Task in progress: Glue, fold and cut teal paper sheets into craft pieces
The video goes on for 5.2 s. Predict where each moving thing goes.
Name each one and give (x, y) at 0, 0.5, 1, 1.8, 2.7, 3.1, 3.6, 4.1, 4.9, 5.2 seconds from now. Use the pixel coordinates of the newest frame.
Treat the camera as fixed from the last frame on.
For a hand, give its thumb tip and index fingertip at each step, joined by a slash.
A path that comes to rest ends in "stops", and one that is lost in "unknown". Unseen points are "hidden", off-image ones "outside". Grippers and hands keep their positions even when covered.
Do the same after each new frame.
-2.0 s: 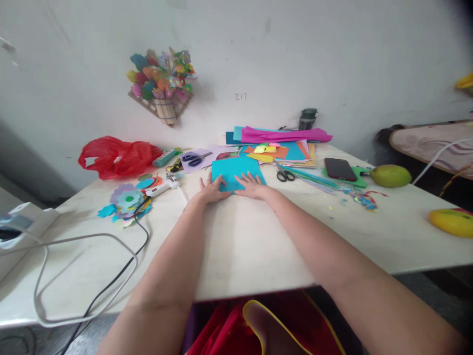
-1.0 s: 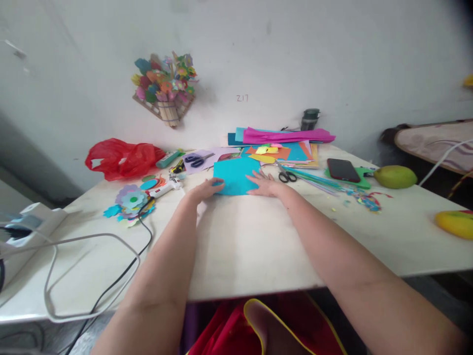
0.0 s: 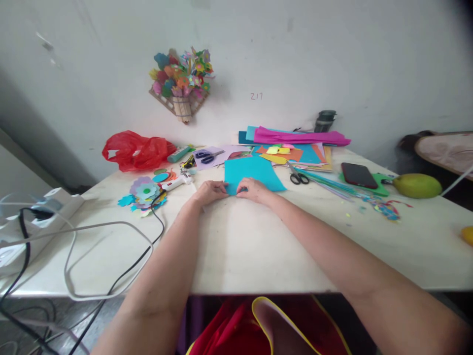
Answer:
left hand: (229, 196)/(226, 194) (228, 194)/(224, 196) (230, 196)/(227, 193) (229, 194)/(224, 195) (233, 190)/(228, 176) (233, 191)/(226, 177) (230, 186)/(224, 174) (230, 189)/(223, 179) (226, 187)/(221, 179) (229, 181)/(226, 169)
right hand: (238, 194)/(238, 193) (238, 195)/(238, 194) (238, 192)/(239, 194) (233, 192)/(236, 194) (233, 194)/(234, 176) (243, 193)/(245, 176) (234, 190)/(238, 175) (251, 191)/(254, 177) (270, 194)/(271, 175) (266, 193)/(268, 173)

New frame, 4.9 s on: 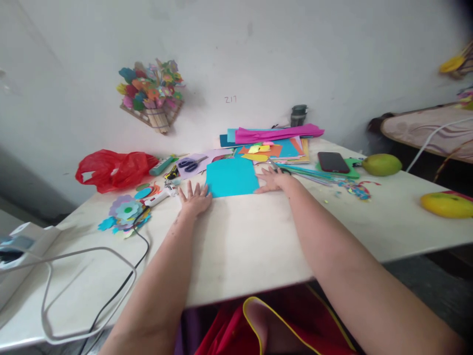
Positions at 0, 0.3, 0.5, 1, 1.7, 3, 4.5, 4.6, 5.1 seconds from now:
left hand: (211, 193)/(207, 186) (213, 188)/(209, 176) (231, 194)/(235, 185) (236, 199)/(239, 190) (234, 197)/(236, 186) (227, 196)/(226, 195) stops
right hand: (255, 193)/(255, 175) (251, 193)/(251, 173) (253, 194)/(252, 174) (253, 183)/(251, 181) (254, 190)/(248, 189) (241, 190)/(239, 192) (234, 192)/(235, 192) stops

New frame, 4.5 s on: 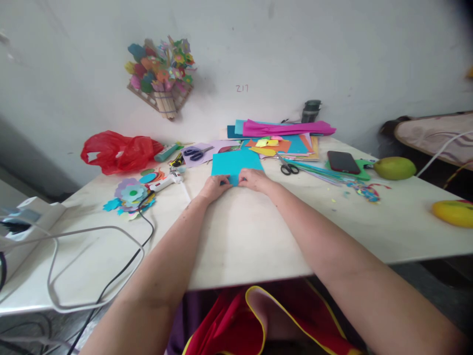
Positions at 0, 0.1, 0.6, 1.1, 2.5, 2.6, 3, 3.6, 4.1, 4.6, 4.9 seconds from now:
left hand: (232, 185)/(231, 186) (232, 186)/(230, 187) (231, 185)/(229, 187) (231, 184)/(227, 187) (229, 180)/(228, 173) (229, 172)/(228, 166) (231, 172)/(231, 170) (235, 174)/(234, 172) (246, 180)/(238, 175) (249, 182)/(243, 177) (249, 182)/(243, 178)
right hand: (239, 184)/(240, 184) (239, 184)/(240, 184) (238, 184)/(242, 185) (239, 183)/(242, 184) (233, 184)/(242, 182) (233, 183)/(241, 182) (237, 183)/(242, 182) (247, 185)/(248, 185) (250, 185)/(252, 185) (256, 186)/(259, 185) (264, 187)/(265, 184)

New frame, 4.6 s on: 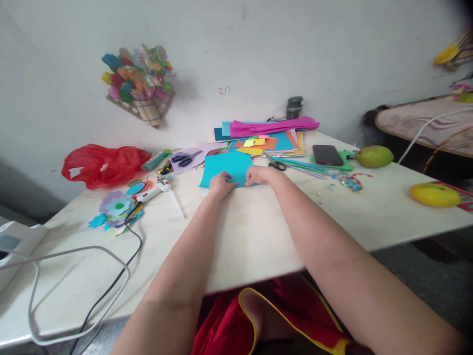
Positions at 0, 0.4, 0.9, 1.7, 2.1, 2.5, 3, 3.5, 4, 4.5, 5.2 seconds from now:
left hand: (238, 184)/(232, 180) (238, 184)/(232, 180) (247, 182)/(232, 177) (250, 182)/(232, 175) (250, 182)/(233, 175) (240, 183)/(234, 177) (213, 191)/(210, 188) (212, 192)/(209, 191) (208, 190)/(206, 189) (208, 191)/(206, 192) (207, 192)/(204, 193)
right hand: (245, 187)/(248, 185) (253, 187)/(254, 184) (255, 186)/(257, 178) (260, 187)/(260, 182) (242, 168)/(242, 169) (232, 170)/(231, 174) (233, 171)/(232, 176) (219, 186)/(219, 186) (220, 190)/(220, 190) (217, 190)/(217, 191) (216, 190)/(219, 191)

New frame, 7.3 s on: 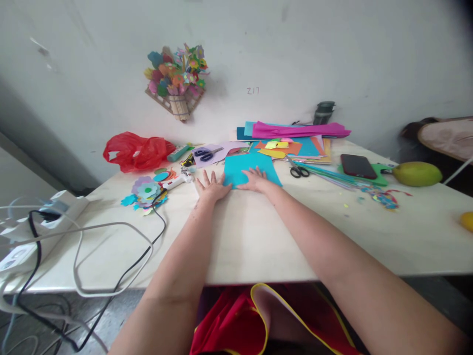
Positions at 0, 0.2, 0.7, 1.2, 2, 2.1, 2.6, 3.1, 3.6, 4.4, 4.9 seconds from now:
teal paper sheet: (251, 170) (250, 170) (249, 170) (245, 170) (243, 168) stops
left hand: (233, 185)/(223, 175) (229, 185)/(221, 176) (224, 183)/(218, 171) (240, 185)/(237, 175) (242, 183)/(234, 174) (242, 183)/(234, 174) (237, 182)/(233, 172) (239, 186)/(241, 183) stops

